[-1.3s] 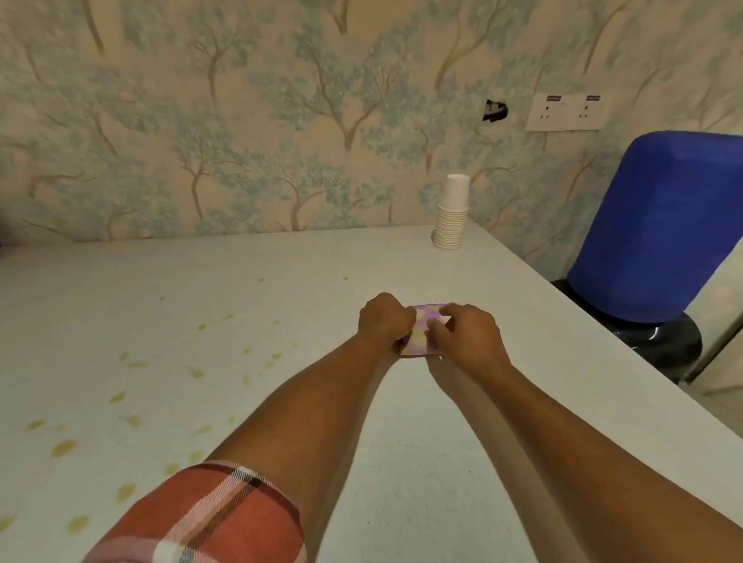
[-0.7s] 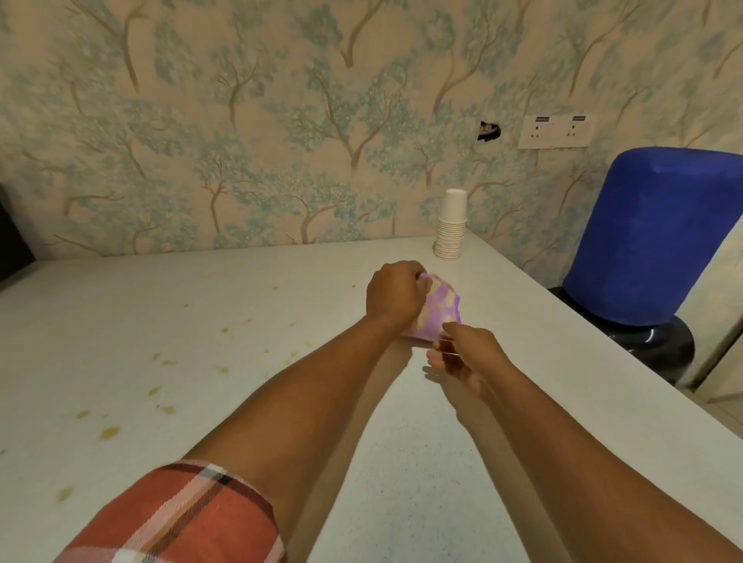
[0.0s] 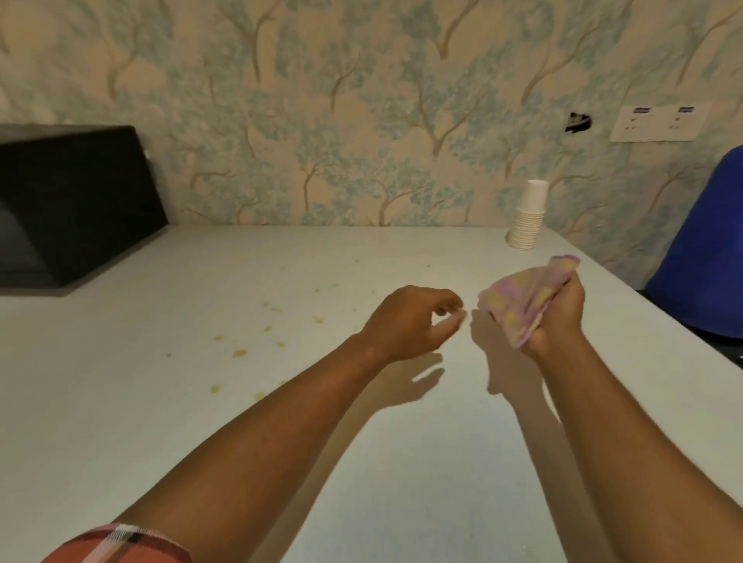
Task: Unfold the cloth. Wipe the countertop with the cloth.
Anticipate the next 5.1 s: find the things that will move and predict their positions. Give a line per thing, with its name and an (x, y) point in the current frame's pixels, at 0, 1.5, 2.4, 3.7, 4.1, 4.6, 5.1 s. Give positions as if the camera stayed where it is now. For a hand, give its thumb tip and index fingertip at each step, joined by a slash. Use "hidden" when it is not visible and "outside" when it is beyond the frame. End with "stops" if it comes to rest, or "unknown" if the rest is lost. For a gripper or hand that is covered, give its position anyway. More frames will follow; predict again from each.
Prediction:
purple and yellow checkered cloth: (526, 298) (397, 352) (358, 380) (291, 295) (215, 359) (242, 350) (329, 339)
left hand: (460, 312)/(459, 308) (172, 336)/(182, 332) (172, 352)/(170, 333) (174, 351)/(171, 333) (169, 353)/(172, 333) (172, 353)/(170, 334) (171, 345)/(170, 335)
right hand: (556, 260)/(534, 275) (401, 356)/(399, 361) (358, 415)/(376, 406) (278, 313)/(290, 306) (185, 378)/(209, 360) (207, 361)/(238, 335) (304, 349)/(329, 341)

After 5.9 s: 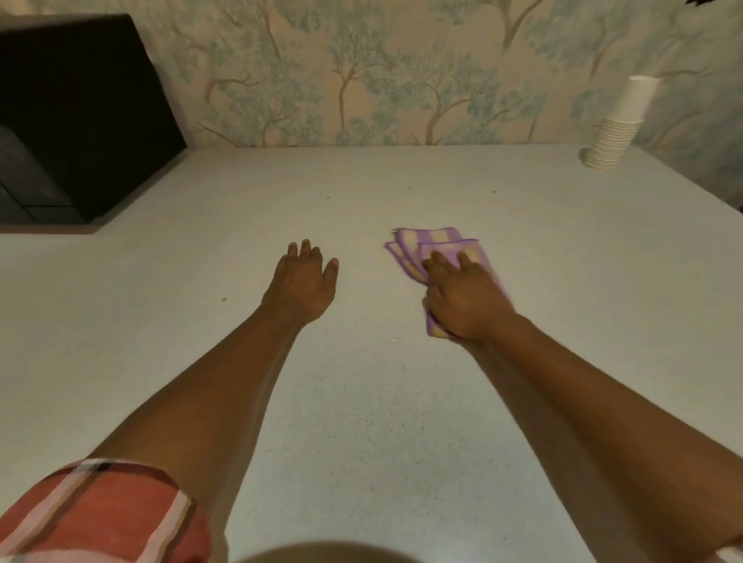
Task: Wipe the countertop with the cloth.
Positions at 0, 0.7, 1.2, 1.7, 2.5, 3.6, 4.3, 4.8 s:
purple and yellow checkered cloth: (448, 276) (388, 325) (252, 362) (308, 284) (282, 312) (290, 254) (442, 265) (518, 301)
left hand: (330, 263)/(311, 251) (235, 268)/(228, 252) (155, 320)/(149, 306) (162, 312)/(154, 298) (164, 310)/(155, 292) (167, 315)/(156, 293) (305, 276)/(302, 263) (320, 262)/(316, 246)
right hand: (432, 288)/(431, 262) (383, 347)/(365, 314) (238, 389)/(226, 352) (291, 300)/(299, 276) (255, 310)/(264, 283) (263, 265)/(272, 245) (415, 264)/(426, 244) (503, 290)/(498, 275)

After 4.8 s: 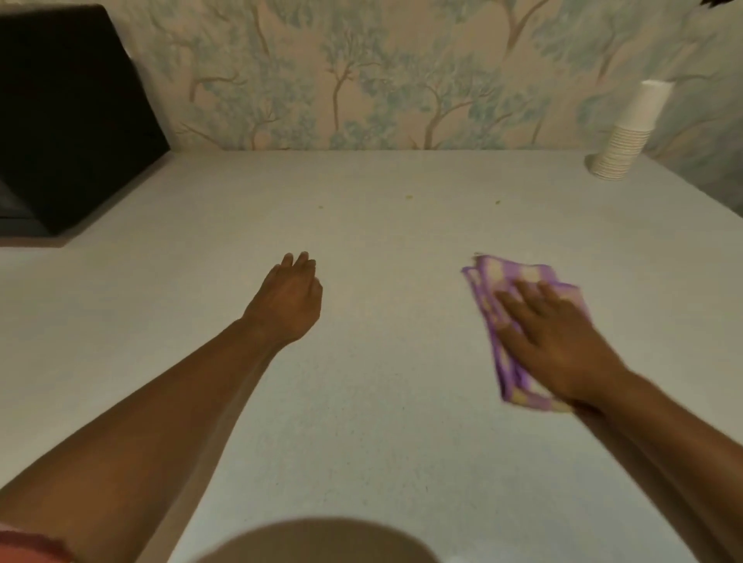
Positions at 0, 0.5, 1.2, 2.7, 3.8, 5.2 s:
purple and yellow checkered cloth: (529, 330) (520, 207) (345, 200) (409, 387) (413, 224) (430, 413)
left hand: (311, 282)/(307, 263) (318, 282)/(310, 255) (316, 280)/(313, 254) (311, 283)/(307, 263) (312, 282)/(309, 258) (253, 351)/(250, 339)
right hand: (514, 319)/(506, 297) (495, 204)/(504, 193) (323, 208)/(321, 192) (375, 386)/(367, 341) (387, 225)/(388, 207) (389, 414)/(393, 363)

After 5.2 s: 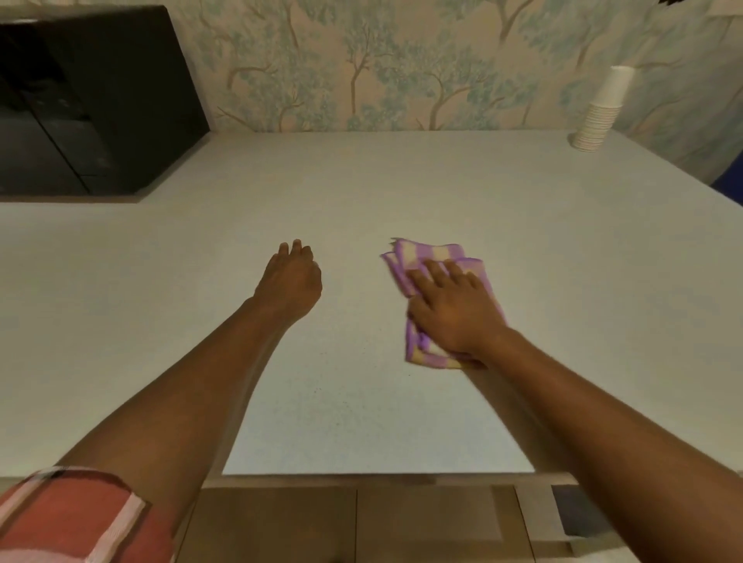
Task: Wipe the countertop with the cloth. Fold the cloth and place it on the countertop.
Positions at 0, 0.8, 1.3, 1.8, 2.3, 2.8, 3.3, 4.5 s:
purple and yellow checkered cloth: (445, 301) (396, 401) (420, 310) (421, 267) (422, 242) (458, 216) (509, 227) (570, 195)
left hand: (308, 266)/(303, 263) (327, 279)/(322, 274) (354, 205)/(386, 254) (383, 229)/(395, 227) (383, 213)/(389, 190) (467, 185)/(450, 169) (499, 222)/(511, 183) (547, 184)/(540, 176)
right hand: (415, 299)/(416, 270) (389, 358)/(351, 349) unknown

